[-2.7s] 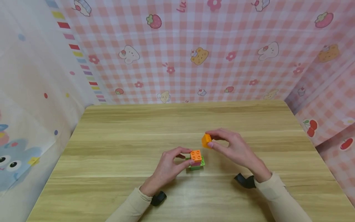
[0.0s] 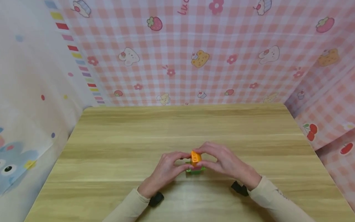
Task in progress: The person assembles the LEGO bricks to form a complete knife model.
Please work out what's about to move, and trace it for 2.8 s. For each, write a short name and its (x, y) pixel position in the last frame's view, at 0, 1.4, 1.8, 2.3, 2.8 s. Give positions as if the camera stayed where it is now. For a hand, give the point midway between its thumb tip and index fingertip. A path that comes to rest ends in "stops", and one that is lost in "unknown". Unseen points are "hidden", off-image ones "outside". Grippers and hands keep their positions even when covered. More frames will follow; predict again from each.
orange curved LEGO tip brick: (195, 157) (194, 154) (194, 141) (191, 133) (192, 129)
green, purple and orange LEGO knife body: (195, 168) (196, 168) (194, 161) (192, 153) (193, 149)
left hand: (191, 160) (187, 154) (177, 148) (171, 147) (171, 148)
right hand: (193, 157) (196, 154) (195, 143) (193, 135) (194, 131)

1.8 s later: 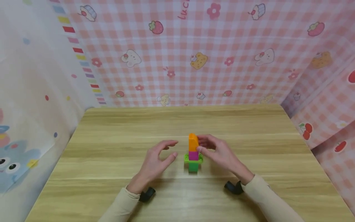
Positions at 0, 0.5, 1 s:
orange curved LEGO tip brick: (193, 139) (190, 132) (192, 128)
green, purple and orange LEGO knife body: (194, 158) (191, 151) (192, 147)
right hand: (195, 141) (193, 134) (193, 130)

